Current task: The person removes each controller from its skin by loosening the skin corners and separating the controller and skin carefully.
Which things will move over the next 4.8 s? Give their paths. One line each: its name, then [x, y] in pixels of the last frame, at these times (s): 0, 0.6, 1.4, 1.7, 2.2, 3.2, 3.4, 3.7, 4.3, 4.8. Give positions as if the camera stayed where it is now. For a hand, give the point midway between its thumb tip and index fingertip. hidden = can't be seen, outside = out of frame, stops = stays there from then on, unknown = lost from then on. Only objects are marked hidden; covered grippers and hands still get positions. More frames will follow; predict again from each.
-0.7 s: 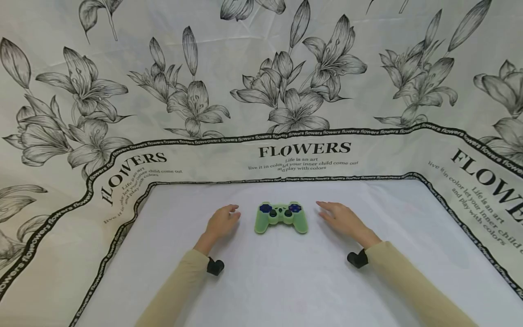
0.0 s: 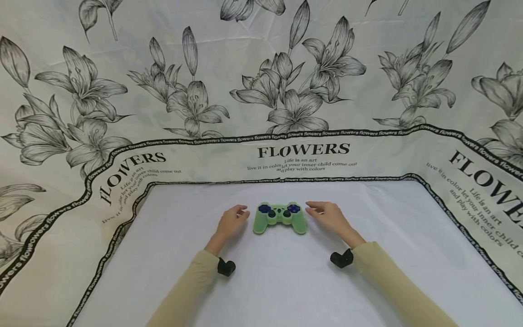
left hand: [256, 209] [264, 208] [267, 207] stops

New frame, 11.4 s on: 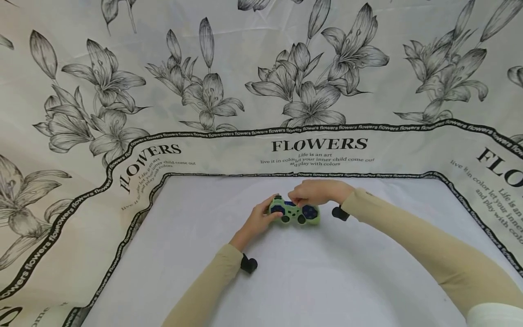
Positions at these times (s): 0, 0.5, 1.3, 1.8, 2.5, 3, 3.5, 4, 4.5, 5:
right hand: [306, 206] [307, 207] [309, 207] [312, 208] [315, 207] [317, 206] [319, 204] [320, 203] [321, 206] [323, 207]

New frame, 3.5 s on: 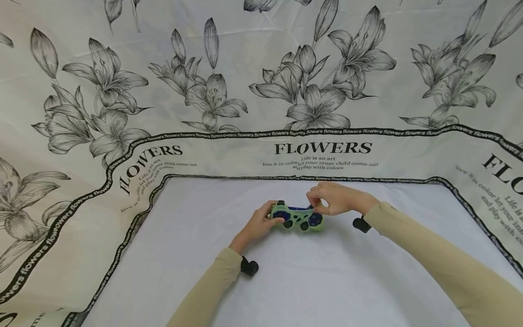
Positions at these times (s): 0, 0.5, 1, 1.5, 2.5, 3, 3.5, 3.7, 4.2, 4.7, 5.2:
right hand: [323, 208] [324, 207] [325, 211] [327, 212] [330, 219] [330, 224] [331, 228] [330, 228] [331, 225] [329, 220] [328, 218]

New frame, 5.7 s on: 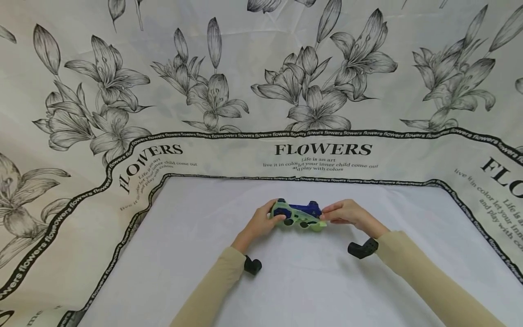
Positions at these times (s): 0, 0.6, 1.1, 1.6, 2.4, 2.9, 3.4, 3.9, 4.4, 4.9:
left hand: [291, 206] [290, 206] [290, 208] [288, 206] [295, 205] [303, 207] [305, 212] [300, 215] stops
right hand: [328, 213] [327, 210] [320, 206] [321, 208] stops

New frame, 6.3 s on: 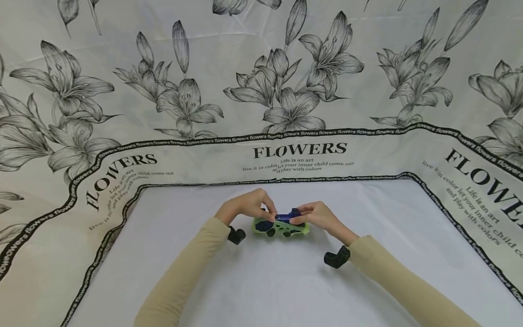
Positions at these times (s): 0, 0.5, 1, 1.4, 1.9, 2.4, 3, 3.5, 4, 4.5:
left hand: [283, 220] [284, 223] [283, 223] [282, 221] [278, 220] [275, 220] [271, 221] [263, 222] [262, 225] [260, 229]

